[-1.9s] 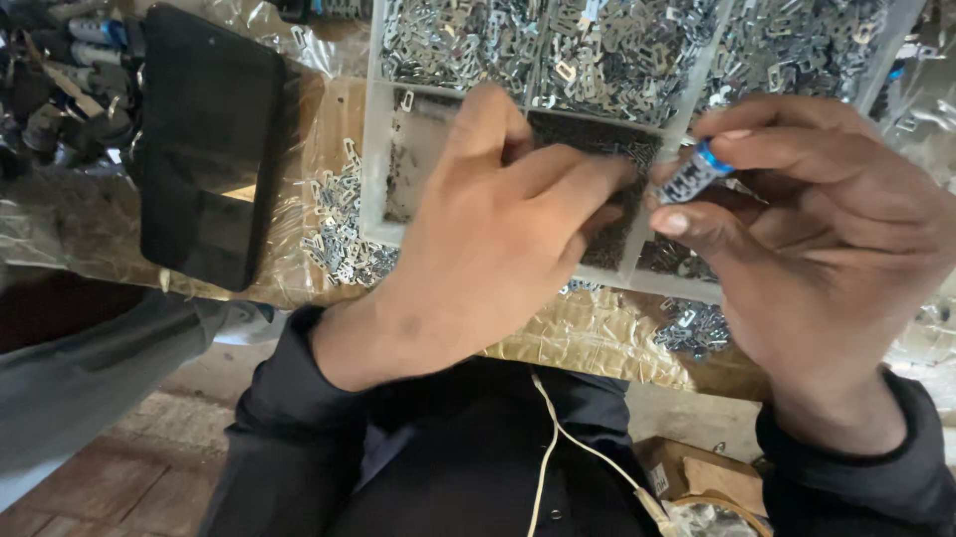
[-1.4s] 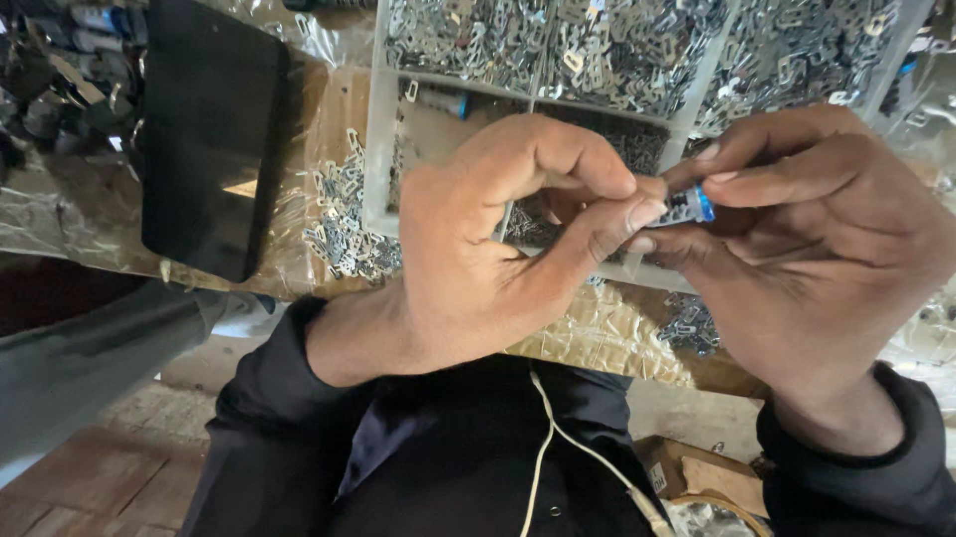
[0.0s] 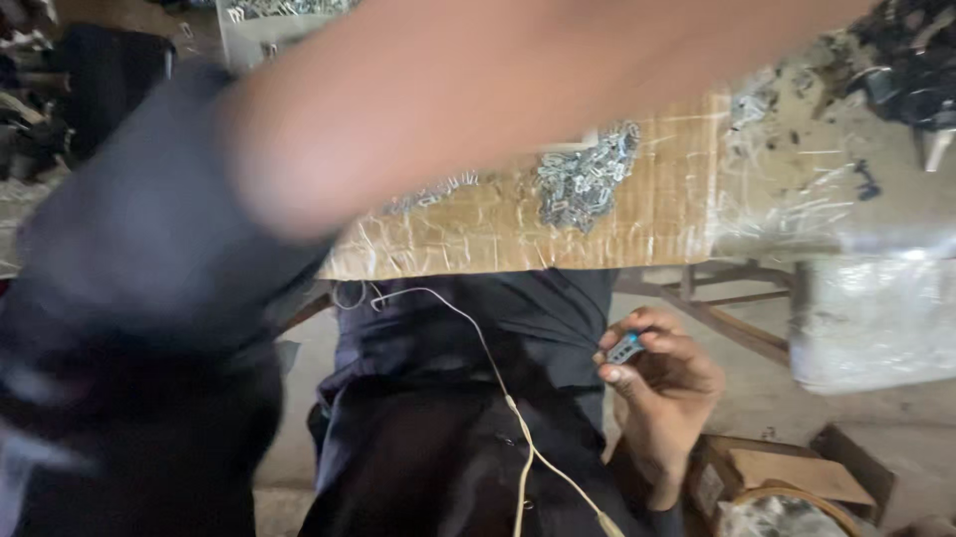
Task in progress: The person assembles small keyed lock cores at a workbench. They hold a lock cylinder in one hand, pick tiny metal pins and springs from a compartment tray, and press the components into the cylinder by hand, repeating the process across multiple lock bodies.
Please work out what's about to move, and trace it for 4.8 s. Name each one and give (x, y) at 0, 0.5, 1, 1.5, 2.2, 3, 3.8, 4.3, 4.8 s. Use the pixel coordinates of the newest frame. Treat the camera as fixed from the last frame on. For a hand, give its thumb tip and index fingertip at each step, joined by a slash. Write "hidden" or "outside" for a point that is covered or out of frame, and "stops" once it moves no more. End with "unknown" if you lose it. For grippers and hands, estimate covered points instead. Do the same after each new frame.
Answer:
grey lock cylinder with blue cap: (624, 348) (839, 273) (671, 319) (605, 349) (598, 370) (460, 372) (534, 335) (499, 361) (578, 350)
right hand: (603, 374)/(646, 345) (751, 278)/(848, 245) (659, 343)/(702, 288) (594, 385)/(624, 333) (584, 388)/(614, 343) (485, 378)/(478, 343) (530, 358)/(548, 309) (518, 387)/(520, 347) (574, 382)/(596, 338)

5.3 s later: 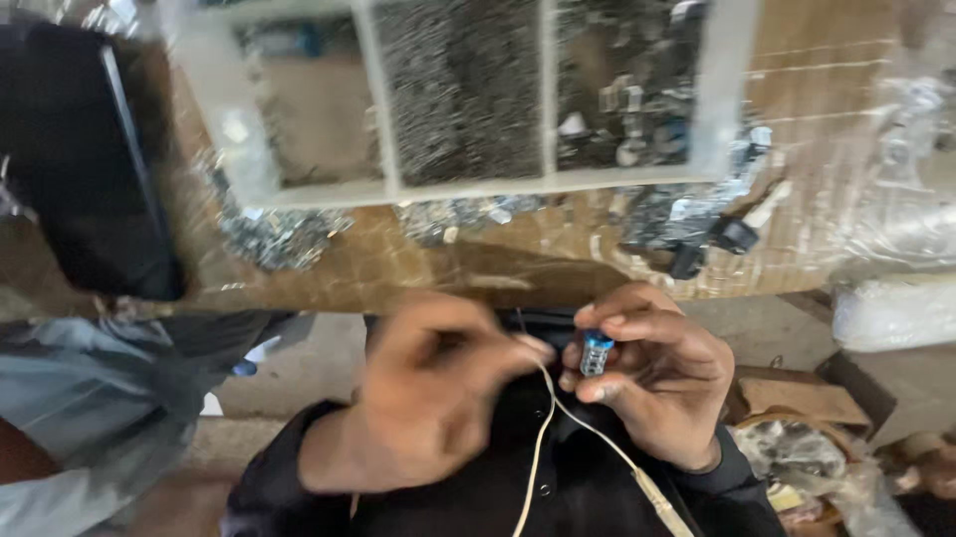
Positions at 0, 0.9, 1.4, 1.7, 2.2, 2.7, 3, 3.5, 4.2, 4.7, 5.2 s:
grey lock cylinder with blue cap: (595, 354) (594, 366) (600, 289) (575, 267) (546, 348) (495, 376) (518, 346) (535, 373) (539, 359) (543, 343) (559, 334)
left hand: (503, 352)/(520, 334) (477, 313)/(469, 260) (467, 303)/(470, 285) (466, 315)/(462, 306) (507, 375)/(502, 370) (467, 402)/(475, 378) (422, 303)/(392, 248) (445, 304)/(398, 236) (428, 326)/(418, 290) (511, 385)/(504, 371) (443, 312)/(437, 270)
right hand: (587, 385)/(610, 330) (590, 389)/(600, 334) (602, 288)/(601, 242) (574, 290)/(578, 236) (551, 368)/(559, 316) (511, 391)/(508, 355) (526, 374)/(519, 319) (538, 388)/(535, 336) (539, 379)/(540, 323) (550, 372)/(556, 326) (560, 362)/(566, 305)

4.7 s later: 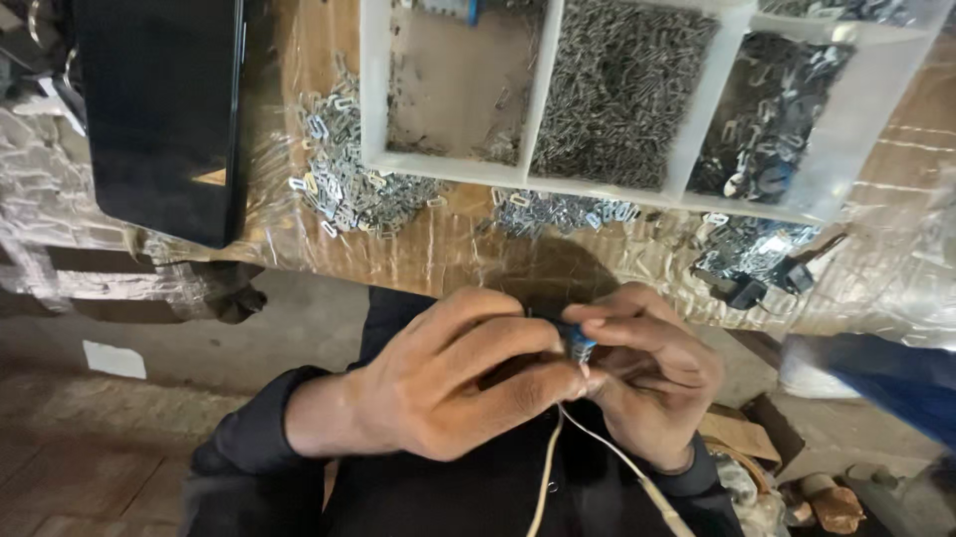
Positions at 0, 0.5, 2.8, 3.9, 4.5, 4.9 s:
grey lock cylinder with blue cap: (451, 7) (451, 7) hidden hidden hidden (854, 72)
left hand: (548, 384)/(555, 370) (479, 303)/(487, 260) unknown
right hand: (572, 376)/(586, 333) (587, 368)/(603, 315) (490, 110)/(479, 61) (460, 114)/(466, 76) (520, 143)/(483, 84) (797, 121)/(861, 28)

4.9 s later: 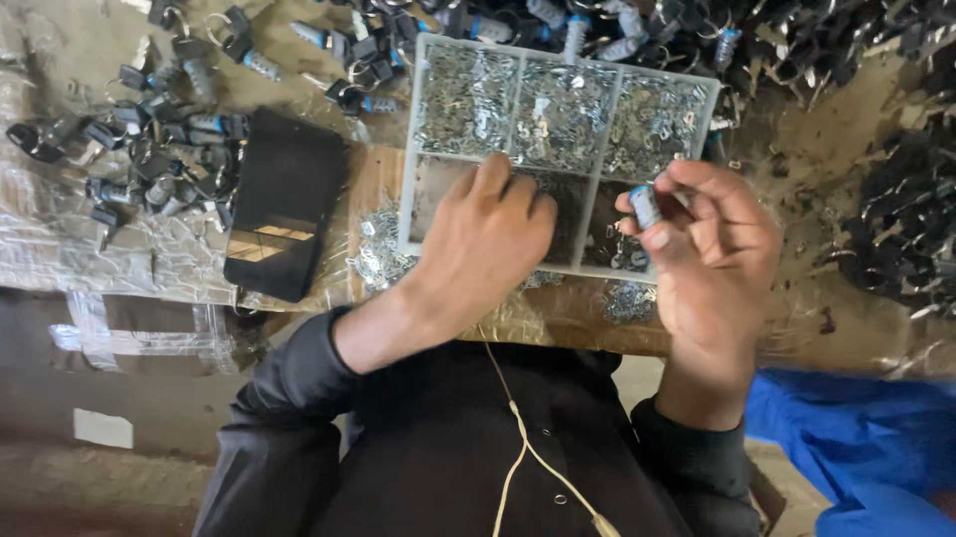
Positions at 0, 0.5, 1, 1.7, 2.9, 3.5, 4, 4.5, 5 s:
grey lock cylinder with blue cap: (645, 207) (593, 223) (609, 228) (600, 248) (604, 222) (609, 230) (610, 230) (590, 236) (594, 235)
left hand: (527, 228)/(533, 214) (529, 232)/(553, 209) (544, 237)/(542, 222) (581, 237)/(572, 212) (546, 225)/(567, 201) (547, 221)/(545, 208) (542, 227)/(542, 210) (544, 227)/(540, 217) (548, 218)/(553, 199)
right hand: (646, 224)/(673, 176) (582, 251)/(610, 212) (594, 254)/(634, 219) (586, 265)/(622, 241) (591, 249)/(628, 210) (593, 258)/(632, 221) (595, 251)/(631, 221) (577, 259)/(611, 227) (580, 253)/(615, 225)

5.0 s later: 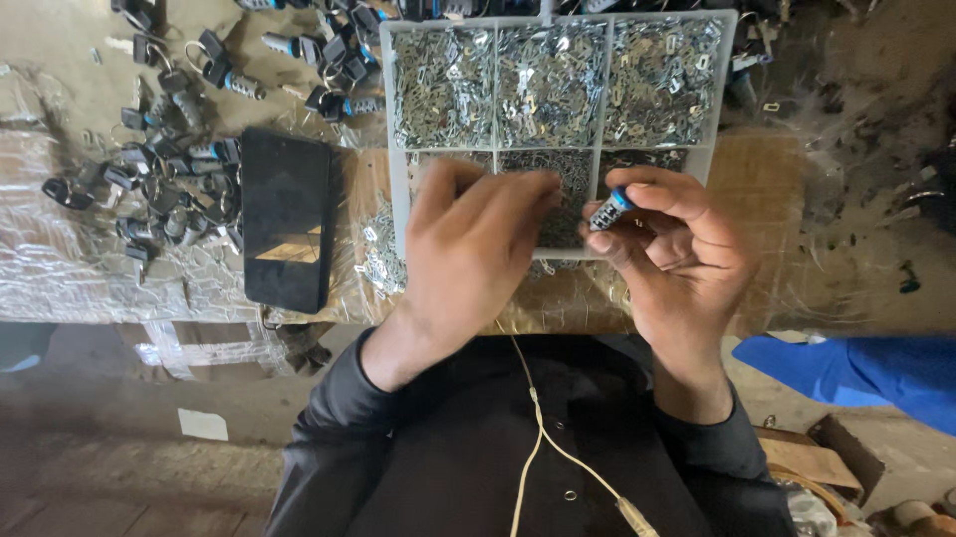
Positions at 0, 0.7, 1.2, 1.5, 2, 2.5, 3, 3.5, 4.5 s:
grey lock cylinder with blue cap: (609, 210) (608, 210) (597, 220) (624, 193) (624, 198) (619, 209) (651, 198) (616, 207) (606, 212)
left hand: (555, 199)/(556, 179) (556, 223)/(556, 204) (568, 238)/(557, 217) (556, 201)/(563, 183) (557, 199)/(561, 178) (587, 236)/(594, 210) (550, 206)/(544, 187) (533, 207)/(534, 192) (577, 216)/(574, 195)
right hand: (597, 231)/(631, 197) (596, 235)/(630, 199) (587, 243)/(614, 216) (614, 230)/(647, 169) (614, 229)/(664, 156) (622, 230)/(642, 190) (642, 228)/(676, 177) (598, 238)/(639, 193) (591, 239)/(630, 205)

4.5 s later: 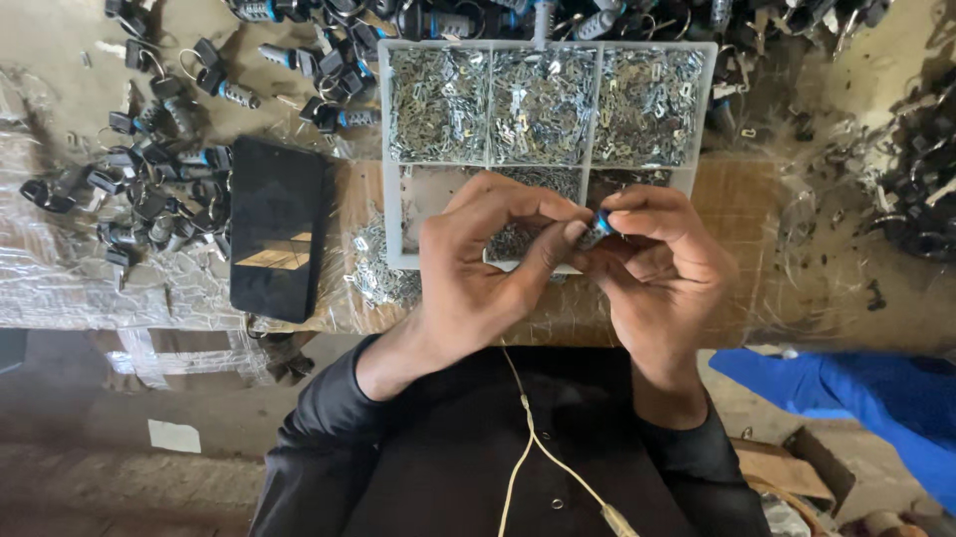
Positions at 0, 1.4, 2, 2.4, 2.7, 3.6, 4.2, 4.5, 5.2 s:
grey lock cylinder with blue cap: (593, 228) (602, 216) (593, 231) (590, 235) (592, 220) (590, 222) (590, 212) (611, 251) (632, 408)
left hand: (565, 232)/(563, 211) (549, 224)/(557, 197) (571, 226)/(537, 193) (576, 232)/(543, 202) (541, 216)/(539, 195) (558, 235)/(553, 204) (522, 211)/(524, 190) (491, 236)/(495, 205) outside
right hand: (578, 254)/(616, 222) (584, 244)/(624, 213) (572, 252)/(614, 225) (567, 252)/(608, 229) (575, 243)/(617, 211) (572, 245)/(603, 215) (576, 236)/(603, 192) (608, 258)/(628, 232) (621, 422)/(641, 408)

